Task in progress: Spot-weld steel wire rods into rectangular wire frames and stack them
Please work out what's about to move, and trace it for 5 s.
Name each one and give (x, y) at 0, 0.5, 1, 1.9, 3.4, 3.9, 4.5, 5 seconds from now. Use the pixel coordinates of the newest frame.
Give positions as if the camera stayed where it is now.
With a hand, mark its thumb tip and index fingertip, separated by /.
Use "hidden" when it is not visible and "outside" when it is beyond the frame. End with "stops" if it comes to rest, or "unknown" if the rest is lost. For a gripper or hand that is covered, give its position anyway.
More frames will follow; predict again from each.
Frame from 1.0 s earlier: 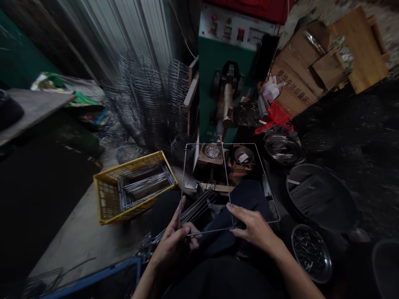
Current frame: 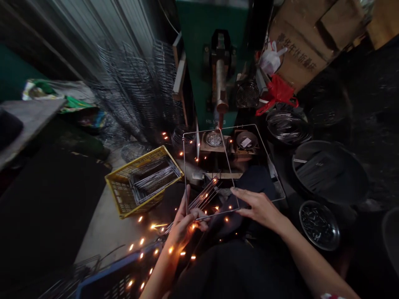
rectangular steel wire frame with crossbar: (229, 169) (219, 124) (212, 109) (213, 110) hidden hidden (233, 153) (229, 151)
small metal piece: hidden hidden hidden hidden hidden hidden (313, 205) (284, 182)
left hand: (197, 213)/(186, 190) (194, 153)/(185, 139) (191, 134)/(183, 123) (189, 135)/(182, 123) unknown
right hand: (238, 212)/(230, 190) (225, 153)/(224, 134) (214, 121)/(220, 125) (244, 111)/(244, 112) (304, 218)/(306, 218) (318, 217)/(316, 218) (315, 199)/(314, 199) (287, 186)/(284, 182)

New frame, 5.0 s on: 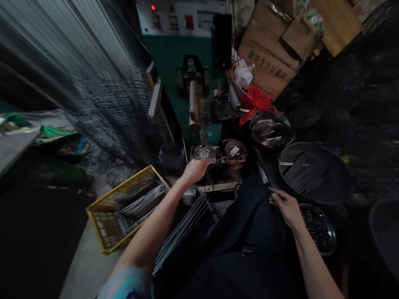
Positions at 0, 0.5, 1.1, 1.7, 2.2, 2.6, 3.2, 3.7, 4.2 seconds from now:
rectangular steel wire frame with crossbar: (212, 167) (207, 167) (193, 161) (194, 156) (195, 154) (194, 152) (193, 153) (194, 152) (198, 145)
small metal piece: (270, 190) (250, 176) (198, 164) (196, 161) (198, 157) (198, 155) (198, 152) (198, 152) (201, 145)
left hand: (207, 165)/(205, 170) (189, 179)/(189, 185) (179, 182)/(182, 186) (182, 178)/(185, 183) (184, 174)/(187, 179) (184, 172)/(187, 177) (184, 169)/(188, 174) (184, 169)/(188, 174) (189, 162)/(191, 168)
right hand: (273, 195)/(271, 190) (251, 178)/(249, 175) (198, 160)/(201, 165) (196, 159)/(199, 161) (198, 155)/(201, 158) (198, 153)/(202, 156) (198, 151)/(202, 154) (198, 151)/(202, 155) (201, 144)/(207, 150)

